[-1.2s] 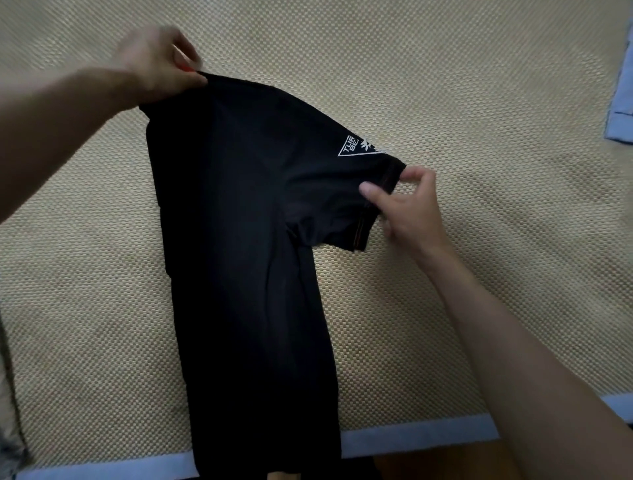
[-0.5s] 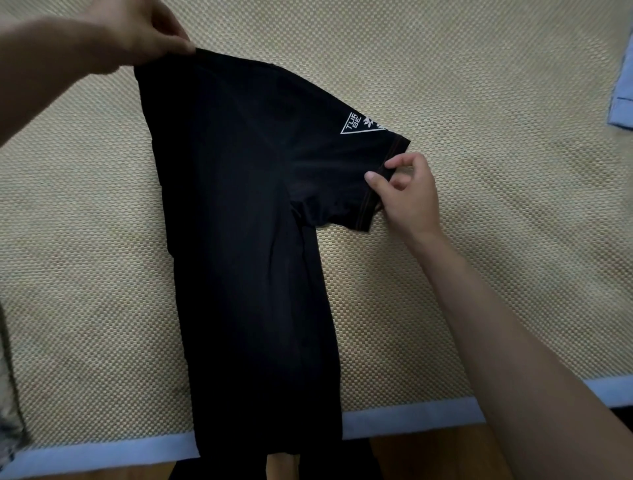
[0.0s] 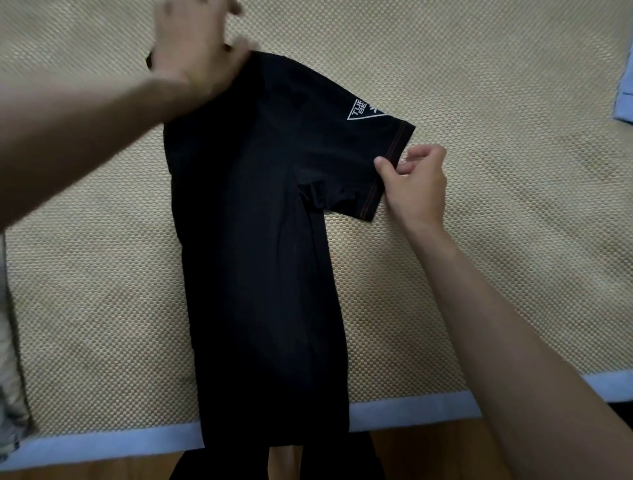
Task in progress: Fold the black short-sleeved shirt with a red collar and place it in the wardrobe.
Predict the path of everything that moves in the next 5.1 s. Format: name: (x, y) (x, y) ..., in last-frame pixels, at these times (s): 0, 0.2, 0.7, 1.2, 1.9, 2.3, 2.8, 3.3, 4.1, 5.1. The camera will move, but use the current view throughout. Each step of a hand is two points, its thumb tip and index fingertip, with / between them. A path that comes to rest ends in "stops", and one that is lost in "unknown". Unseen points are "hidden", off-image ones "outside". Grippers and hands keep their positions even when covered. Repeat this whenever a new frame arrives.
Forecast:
black short-sleeved shirt with red collar: (259, 233) (258, 239) (246, 244) (256, 245) (241, 282) (257, 288) (220, 353) (254, 358) hidden hidden
left hand: (252, 37)/(233, 10) (321, 151)/(318, 109) (179, 128)/(143, 94) (207, 77)/(190, 81) (164, 350)/(180, 336) (194, 219)/(197, 184) (167, 307)/(166, 287) (239, 324)/(235, 275) unknown
right hand: (380, 155)/(409, 151) (373, 139)/(379, 148) (288, 120)/(309, 83) (271, 134)/(281, 141) (320, 285)/(299, 262) (295, 191)/(316, 156) (263, 298)/(264, 276) (258, 303)/(274, 269) unknown

